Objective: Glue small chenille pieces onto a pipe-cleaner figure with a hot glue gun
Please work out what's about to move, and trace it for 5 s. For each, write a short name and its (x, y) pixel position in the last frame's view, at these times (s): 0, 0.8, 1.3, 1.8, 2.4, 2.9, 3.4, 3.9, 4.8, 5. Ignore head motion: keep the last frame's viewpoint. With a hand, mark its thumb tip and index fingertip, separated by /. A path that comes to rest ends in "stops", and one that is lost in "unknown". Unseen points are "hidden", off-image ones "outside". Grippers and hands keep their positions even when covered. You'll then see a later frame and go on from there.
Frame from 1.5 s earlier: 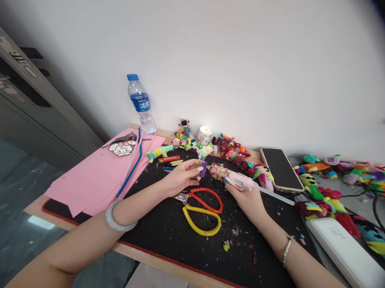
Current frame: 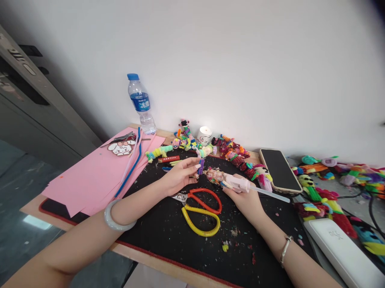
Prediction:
pink hot glue gun: (229, 181) (229, 181) (230, 179) (233, 178) (235, 176) (223, 174) (220, 175) (221, 170) stops
purple and blue pipe-cleaner figure: (201, 166) (201, 166) (202, 169) (203, 170) (203, 170) (202, 168) (200, 164) (213, 185) (216, 189) (217, 189)
left hand: (202, 167)/(202, 161) (202, 167)/(202, 161) (203, 170)/(204, 162) (204, 171)/(204, 163) (204, 171)/(205, 164) (201, 169)/(202, 162) (199, 164)/(200, 158) (213, 182)/(210, 176) (216, 186)/(213, 180) (216, 185)/(215, 179)
right hand: (223, 186)/(228, 188) (224, 186)/(229, 187) (224, 185)/(226, 186) (226, 183)/(226, 182) (228, 181)/(227, 180) (232, 182)/(230, 169) (230, 183)/(227, 173) (215, 192)/(219, 174) (216, 193)/(217, 180) (218, 193)/(218, 180)

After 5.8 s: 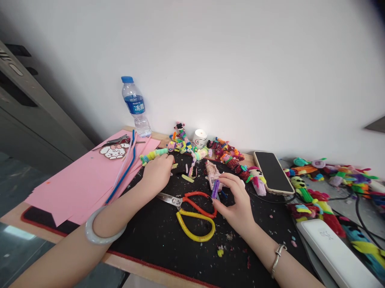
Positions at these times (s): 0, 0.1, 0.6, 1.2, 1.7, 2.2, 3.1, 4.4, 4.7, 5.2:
purple and blue pipe-cleaner figure: (215, 189) (215, 189) (214, 188) (213, 190) (209, 191) (207, 187) (208, 192) (208, 187) stops
short yellow-green chenille piece: (173, 166) (174, 166) (185, 163) (208, 181) (206, 189) (211, 182) (217, 186) (211, 183) stops
right hand: (216, 194)/(217, 182) (216, 194)/(217, 181) (215, 194)/(217, 182) (214, 195)/(215, 181) (211, 197)/(210, 181) (212, 196)/(213, 178) (228, 189)/(222, 186) (223, 193)/(215, 192) stops

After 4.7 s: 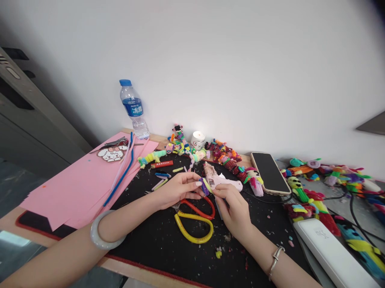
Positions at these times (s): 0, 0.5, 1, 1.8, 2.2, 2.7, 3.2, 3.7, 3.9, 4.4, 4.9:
pink hot glue gun: (214, 177) (214, 177) (214, 177) (214, 177) (214, 177) (214, 177) (214, 177) (214, 177) (214, 177) (214, 180) (224, 180)
purple and blue pipe-cleaner figure: (205, 189) (205, 189) (207, 189) (207, 188) (206, 189) (206, 187) (206, 189) (205, 187) (202, 180) (196, 169) (189, 167)
left hand: (203, 183)/(202, 184) (203, 183)/(202, 184) (204, 186)/(203, 185) (204, 188)/(203, 183) (204, 188)/(203, 186) (203, 188)/(203, 182) (204, 188)/(203, 186) (204, 184)/(203, 180) (200, 178)/(199, 175) (191, 166)/(189, 166) (188, 163)/(185, 163)
right hand: (218, 195)/(210, 194) (217, 195)/(210, 194) (213, 195)/(211, 189) (217, 191)/(209, 187) (216, 191)/(209, 188) (217, 190)/(210, 186) (216, 191)/(209, 189) (215, 194)/(211, 185) (227, 189)/(221, 177) (223, 188)/(220, 175) (223, 183)/(221, 176)

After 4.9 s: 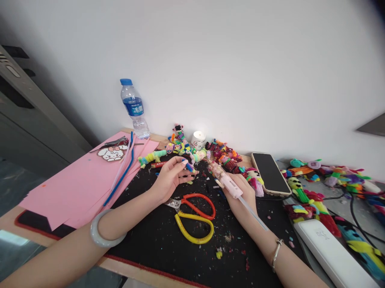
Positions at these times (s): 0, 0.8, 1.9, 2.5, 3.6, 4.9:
pink hot glue gun: (226, 180) (223, 186) (222, 187) (220, 188) (220, 182) (217, 177)
purple and blue pipe-cleaner figure: (189, 167) (196, 177) (194, 174) (193, 172) (184, 163) (185, 165)
left hand: (189, 163)/(186, 163) (197, 171)/(198, 169) (196, 170)/(196, 169) (195, 168)/(195, 166) (184, 158)/(184, 158) (186, 159)/(186, 159)
right hand: (224, 184)/(221, 176) (218, 190)/(219, 188) (216, 191)/(218, 191) (215, 192)/(218, 193) (221, 188)/(221, 175) (229, 187)/(226, 172)

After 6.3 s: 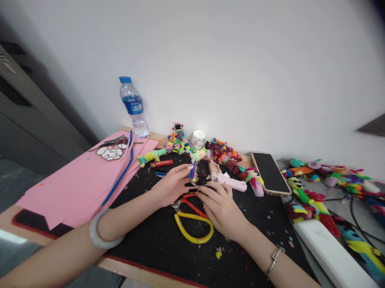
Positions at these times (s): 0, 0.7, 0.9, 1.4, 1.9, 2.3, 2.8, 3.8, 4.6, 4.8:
purple and blue pipe-cleaner figure: (193, 172) (204, 182) (205, 184) (206, 187) (207, 190) (208, 192) (207, 188) (207, 189) (206, 187) (201, 176)
short dark chenille piece: (194, 187) (211, 178) (211, 179) (211, 183) (210, 184) (207, 183) (208, 183) (208, 184) hidden hidden
left hand: (194, 168)/(194, 169) (202, 180)/(202, 177) (203, 183)/(202, 179) (205, 187)/(203, 182) (205, 189)/(202, 183) (205, 189)/(203, 180) (205, 186)/(202, 179) (204, 188)/(201, 180) (204, 190)/(203, 180) (199, 177)/(197, 169)
right hand: (206, 202)/(195, 195) (222, 189)/(216, 182) (221, 189)/(213, 184) (222, 189)/(215, 187) (222, 191)/(214, 190) (221, 192)/(210, 192) (222, 190)/(213, 187) (216, 193)/(212, 187) (215, 193)/(212, 189) (221, 190)/(220, 178)

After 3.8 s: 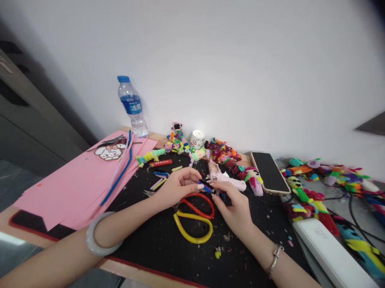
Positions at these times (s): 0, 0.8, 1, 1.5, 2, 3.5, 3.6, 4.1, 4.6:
pink hot glue gun: (218, 174) (218, 174) (218, 174) (218, 178) (224, 182) (221, 185) stops
purple and blue pipe-cleaner figure: (206, 189) (205, 187) (200, 176) (191, 168) (192, 170) (194, 174) (194, 174) (193, 172) (192, 171)
left hand: (203, 187)/(200, 180) (203, 190)/(202, 180) (198, 177)/(196, 169) (190, 165)/(191, 159) (192, 168)/(194, 162) (196, 173)/(197, 166) (195, 172)/(196, 166) (193, 170)/(194, 164) (192, 169)/(193, 162)
right hand: (215, 193)/(211, 187) (214, 193)/(211, 188) (220, 190)/(219, 178) (225, 186)/(225, 174) (221, 186)/(221, 185) (217, 188)/(223, 193) (217, 188)/(223, 193) (215, 188)/(222, 195) (214, 189)/(221, 195)

